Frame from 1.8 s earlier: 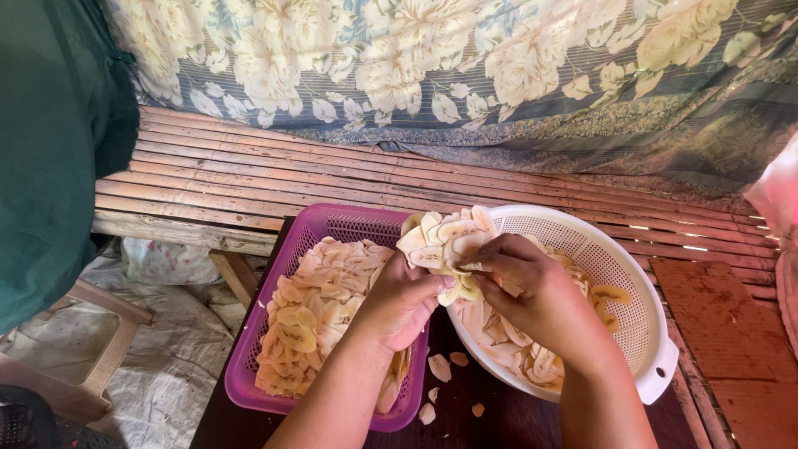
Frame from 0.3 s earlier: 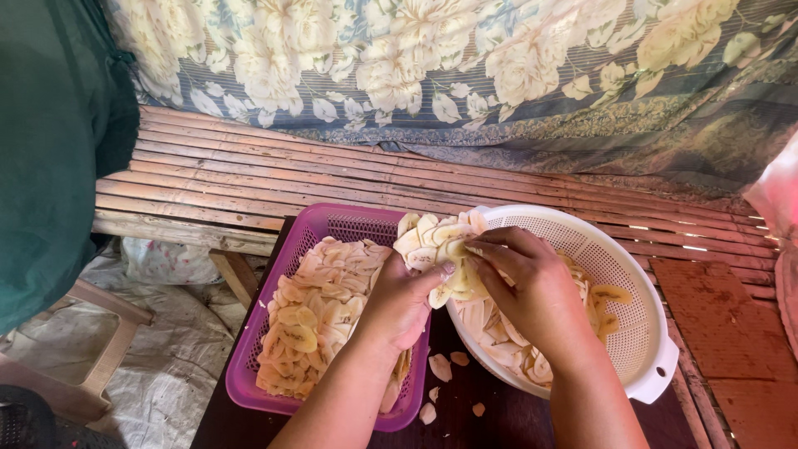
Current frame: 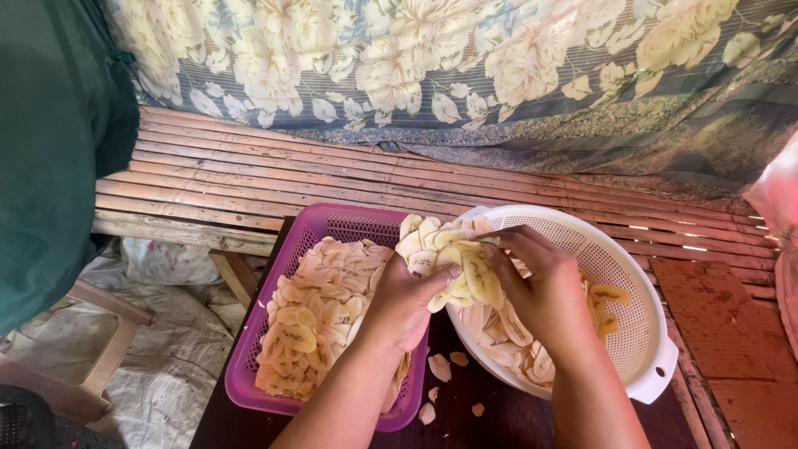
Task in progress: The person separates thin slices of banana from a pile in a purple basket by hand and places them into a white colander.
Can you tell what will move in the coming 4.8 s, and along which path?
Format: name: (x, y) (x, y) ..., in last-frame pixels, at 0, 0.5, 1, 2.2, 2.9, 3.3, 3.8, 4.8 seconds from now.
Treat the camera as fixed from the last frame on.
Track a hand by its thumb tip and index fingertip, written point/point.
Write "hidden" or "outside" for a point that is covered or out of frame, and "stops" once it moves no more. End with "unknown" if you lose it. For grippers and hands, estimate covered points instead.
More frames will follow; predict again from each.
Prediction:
handful of banana slices: (446, 254) (427, 240) (426, 237) (428, 238) (422, 237) (431, 241) (417, 238) (426, 240)
left hand: (456, 268)/(448, 234) (432, 251)/(417, 219) (438, 254)/(420, 218) (425, 249)/(415, 217) (445, 259)/(430, 226) (447, 262)/(432, 227) (427, 247)/(416, 218) (436, 252)/(418, 220)
right hand: (488, 253)/(491, 242) (511, 237)/(519, 228) (474, 262)/(480, 252) (480, 265)/(487, 238) (467, 273)/(461, 243) (510, 244)/(507, 230) (467, 276)/(455, 249) (552, 222)/(552, 208)

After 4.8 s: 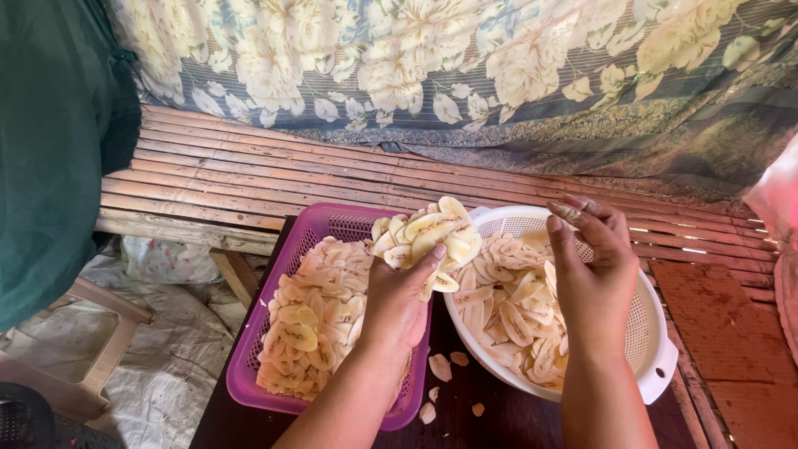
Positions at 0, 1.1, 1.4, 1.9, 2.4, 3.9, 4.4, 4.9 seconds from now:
handful of banana slices: (429, 239) (443, 259) (445, 262) (452, 260) (437, 250) (446, 258) (446, 256) (449, 250)
left hand: (438, 251)/(421, 219) (453, 272)/(452, 242) (454, 274)/(455, 244) (442, 269)/(441, 238) (418, 250)/(429, 221) (412, 244)/(444, 230) (408, 241)/(448, 228) (413, 246)/(440, 218)
right hand: (555, 221)/(554, 208) (478, 271)/(482, 244) (484, 267)/(489, 243) (555, 225)/(555, 228) (473, 275)/(474, 252) (486, 258)/(501, 237) (474, 271)/(476, 262) (530, 239)/(546, 205)

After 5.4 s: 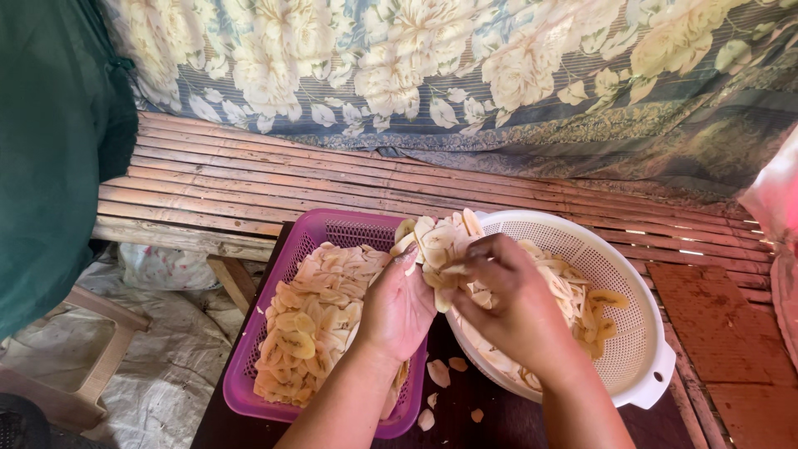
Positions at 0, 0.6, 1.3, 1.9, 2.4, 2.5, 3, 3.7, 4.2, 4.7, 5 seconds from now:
handful of banana slices: (440, 248) (440, 242) (439, 242) (440, 252) (444, 254) (442, 253) (419, 243) (434, 249) (439, 261) (452, 270) (459, 272)
left hand: (409, 248)/(434, 217) (407, 247)/(435, 218) (401, 244)/(435, 218) (430, 268)/(428, 225) (430, 265)/(428, 228) (414, 253)/(428, 227) (373, 241)/(412, 220) (389, 242)/(423, 220) (439, 271)/(453, 239) (446, 281)/(457, 255) (444, 285)/(456, 248)
right hand: (451, 292)/(457, 267) (446, 309)/(443, 282) (447, 309)/(441, 290) (478, 272)/(494, 243) (506, 245)/(503, 241) (533, 235)/(535, 235) (448, 304)/(434, 277) (500, 253)/(495, 256) (466, 274)/(462, 245) (490, 259)/(483, 237) (550, 234)/(549, 218)

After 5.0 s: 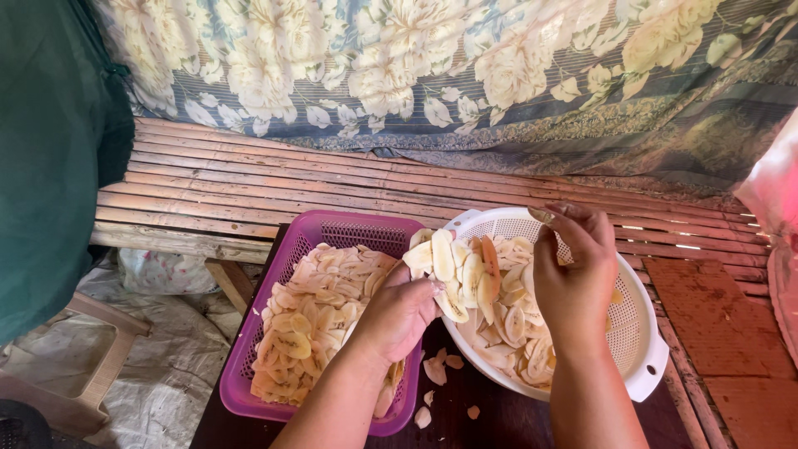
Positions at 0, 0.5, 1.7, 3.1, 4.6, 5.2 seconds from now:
handful of banana slices: (451, 269) (443, 261) (459, 281) (477, 311) (438, 254) (436, 249)
left hand: (437, 282)/(448, 245) (453, 287)/(463, 272) (456, 285)/(461, 273) (477, 319)/(485, 285) (427, 260)/(420, 225) (426, 257)/(416, 226)
right hand: (541, 230)/(539, 214) (455, 272)/(471, 248) (522, 229)/(533, 218) (484, 263)/(476, 250) (466, 270)/(475, 251) (498, 248)/(497, 241)

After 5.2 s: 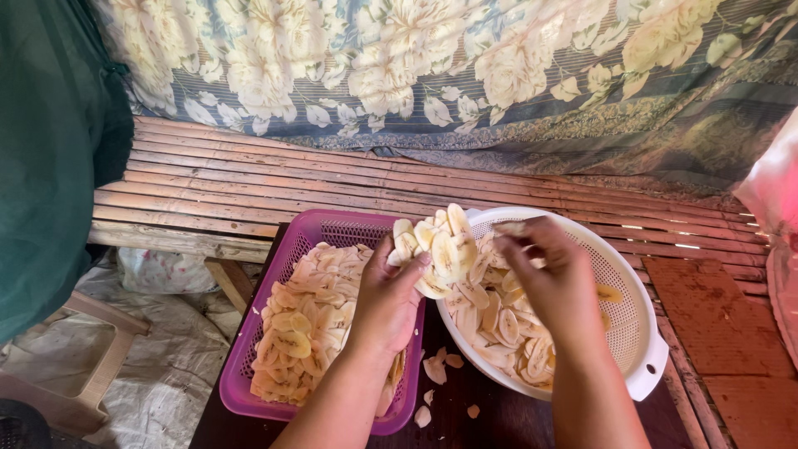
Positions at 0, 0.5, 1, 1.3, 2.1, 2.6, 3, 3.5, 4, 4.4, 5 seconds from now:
handful of banana slices: (435, 249) (433, 249) (438, 256) (438, 259) (444, 261) (438, 254) (421, 244) (447, 267) (434, 257) stops
left hand: (426, 257)/(416, 226) (424, 256)/(414, 225) (426, 260)/(421, 224) (427, 259)/(426, 230) (419, 255)/(428, 234) (416, 252)/(418, 225) (404, 246)/(406, 220) (439, 267)/(440, 240) (416, 259)/(421, 232) (418, 259)/(422, 230) (411, 255)/(419, 225)
right hand: (497, 248)/(497, 241) (485, 258)/(486, 250) (476, 267)/(484, 239) (463, 275)/(471, 244) (489, 257)/(491, 237) (491, 253)/(495, 245) (516, 242)/(508, 237) (483, 258)/(483, 249) (532, 232)/(516, 245) (457, 287)/(443, 255) (524, 236)/(517, 234)

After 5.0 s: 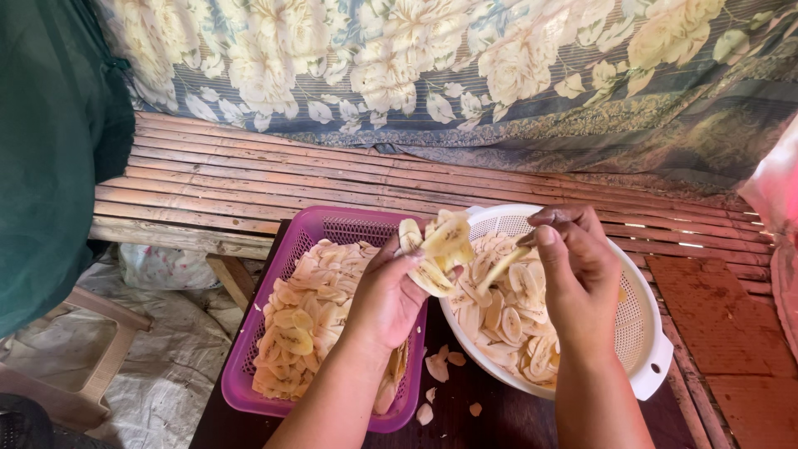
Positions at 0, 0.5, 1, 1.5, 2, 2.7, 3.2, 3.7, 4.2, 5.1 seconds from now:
handful of banana slices: (436, 251) (440, 255) (423, 237) (441, 243) (445, 255) (438, 252) (430, 255) (417, 252) (430, 258) (438, 248)
left hand: (416, 253)/(424, 223) (428, 258)/(451, 225) (407, 254)/(414, 213) (422, 254)/(440, 230) (435, 256)/(436, 230) (440, 264)/(430, 234) (442, 260)/(432, 233) (430, 255)/(419, 230) (432, 254)/(435, 238) (416, 250)/(447, 220)
right hand: (530, 235)/(523, 233) (450, 292)/(453, 261) (515, 259)/(513, 239) (461, 279)/(465, 247) (493, 250)/(490, 245) (478, 270)/(481, 258) (501, 257)/(496, 253) (558, 245)/(548, 234) (523, 245)/(511, 243) (449, 284)/(465, 267)

